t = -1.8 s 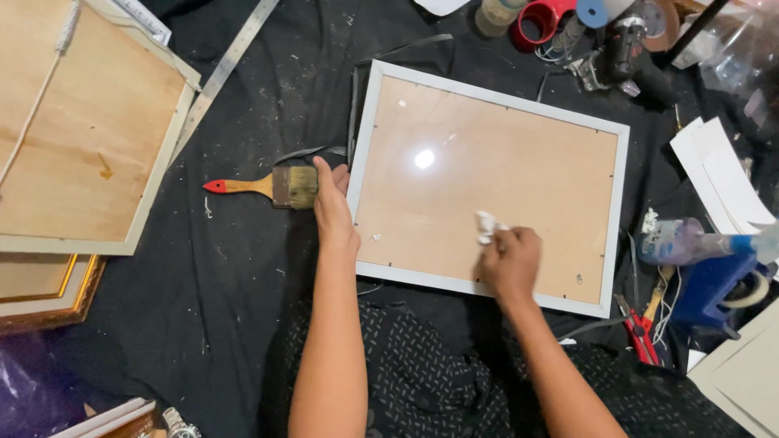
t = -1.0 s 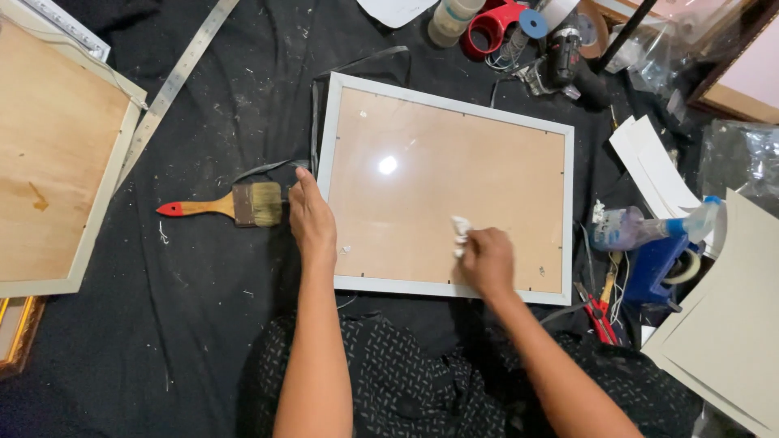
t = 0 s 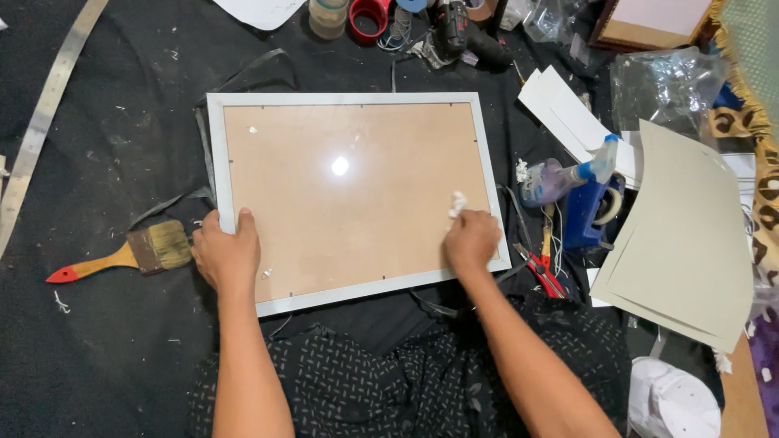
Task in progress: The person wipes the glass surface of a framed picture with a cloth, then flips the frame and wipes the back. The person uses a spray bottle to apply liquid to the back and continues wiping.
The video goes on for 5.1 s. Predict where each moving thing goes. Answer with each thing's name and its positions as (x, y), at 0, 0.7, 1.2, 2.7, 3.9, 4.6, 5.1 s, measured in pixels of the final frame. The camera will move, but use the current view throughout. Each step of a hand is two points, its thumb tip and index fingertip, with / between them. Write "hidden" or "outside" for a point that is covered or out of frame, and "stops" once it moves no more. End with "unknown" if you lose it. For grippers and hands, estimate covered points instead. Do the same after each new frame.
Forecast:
crumpled white wiping cloth: (458, 206) (407, 233) (357, 230) hidden hidden (231, 95) (260, 177)
left hand: (244, 212)/(217, 216) (250, 213)/(213, 216) (156, 209)/(212, 220) (125, 217)/(196, 220) (134, 210)/(193, 219) (157, 205)/(195, 222) (151, 208)/(197, 220)
right hand: (460, 220)/(459, 220) (416, 246)/(415, 240) (370, 247)/(368, 249) (271, 296)/(256, 296) (275, 242)/(262, 236) (245, 104)/(243, 101) (269, 322)/(275, 317)

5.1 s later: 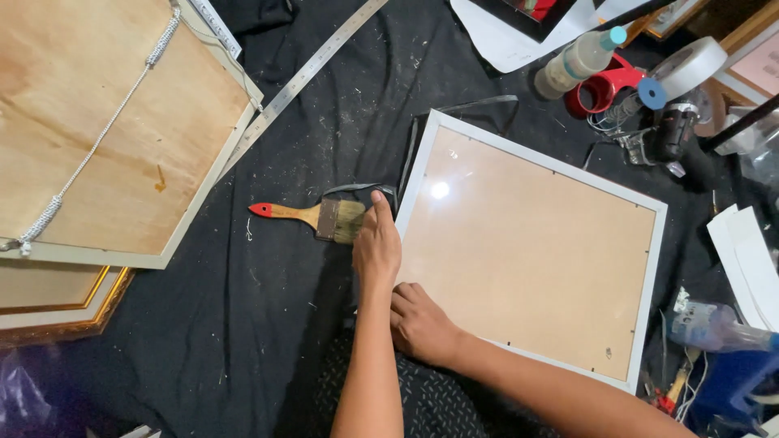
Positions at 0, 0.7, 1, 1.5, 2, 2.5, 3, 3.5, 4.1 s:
crumpled white wiping cloth: (432, 190) (421, 310) (577, 346) (389, 282) (539, 283) (501, 272) (450, 249) (587, 291) (417, 267)
left hand: (376, 190)/(379, 209) (387, 198)/(387, 214) (402, 199)/(397, 211) (392, 195)/(390, 214) (400, 193)/(394, 209) (408, 200)/(393, 214) (409, 199)/(388, 213) (394, 194)/(392, 210) (389, 200)/(387, 214)
right hand: (387, 324)/(393, 321) (429, 328)/(429, 325) (578, 359)/(579, 358) (399, 299)/(401, 293) (536, 300)/(533, 297) (503, 292)/(504, 288) (449, 266)/(449, 270) (589, 307)/(589, 305) (425, 290)/(426, 284)

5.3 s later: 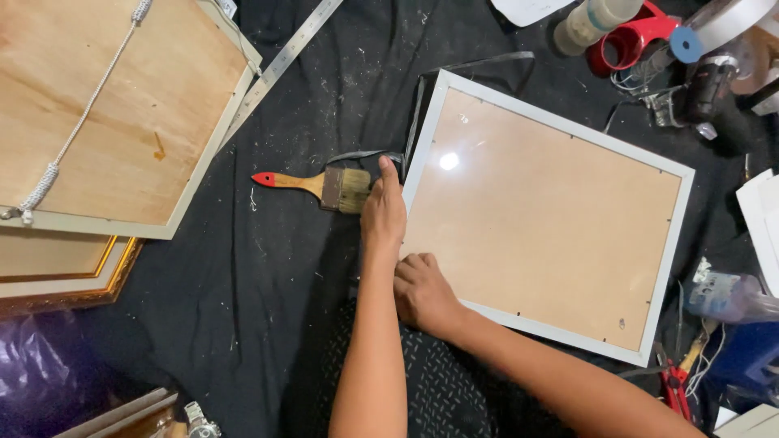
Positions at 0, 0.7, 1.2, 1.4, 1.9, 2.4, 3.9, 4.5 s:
crumpled white wiping cloth: hidden (449, 85) (462, 108) (468, 116) (422, 288) (464, 77) (449, 111) (623, 182)
left hand: (383, 156)/(397, 182) (383, 155)/(390, 177) (395, 160)/(402, 180) (394, 157)/(400, 178) (400, 163)/(402, 181) (401, 159)/(402, 177) (418, 205)/(395, 177) (420, 201)/(400, 173)
right hand: (392, 286)/(398, 293) (447, 103)/(447, 106) (437, 252)/(438, 243) (482, 122)/(479, 123) (434, 290)/(427, 288) (475, 90)/(475, 90) (456, 130)/(458, 127) (617, 199)/(621, 199)

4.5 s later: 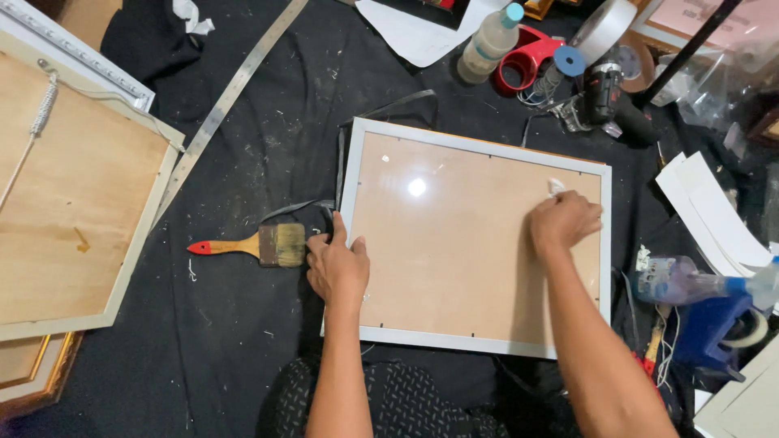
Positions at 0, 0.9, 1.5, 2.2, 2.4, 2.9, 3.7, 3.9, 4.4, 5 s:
crumpled white wiping cloth: (555, 187) (592, 218) (352, 201) (533, 220) (365, 224) (574, 249) (398, 250) (584, 263) (360, 264) (562, 276)
left hand: (359, 241)/(337, 217) (361, 240)/(337, 218) (347, 215)/(339, 221) (344, 210)/(339, 220) (343, 213)/(340, 219) (340, 216)/(336, 224) (325, 211)/(332, 231) (327, 212)/(332, 233) (325, 210)/(332, 229) (336, 212)/(344, 232)
right hand: (554, 204)/(557, 204) (596, 232)/(597, 233) (362, 220)/(363, 217) (530, 237)/(530, 239) (372, 242)/(371, 241) (579, 266)/(579, 266) (412, 273)/(414, 267) (587, 278)/(587, 279) (357, 285)/(358, 283) (560, 293)/(559, 294)

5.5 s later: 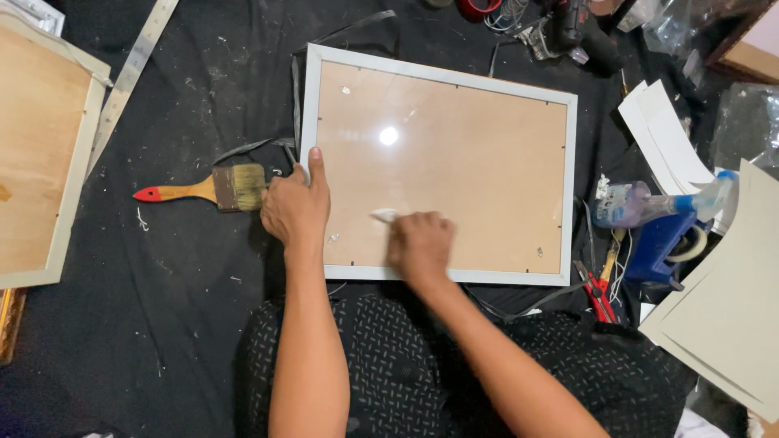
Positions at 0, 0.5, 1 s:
crumpled white wiping cloth: (385, 215) (530, 233) (474, 239)
left hand: (315, 149)/(301, 171) (411, 189)/(390, 162) (477, 245)/(475, 226)
right hand: (399, 240)/(396, 231) (533, 234)/(527, 231) (471, 242)/(467, 242)

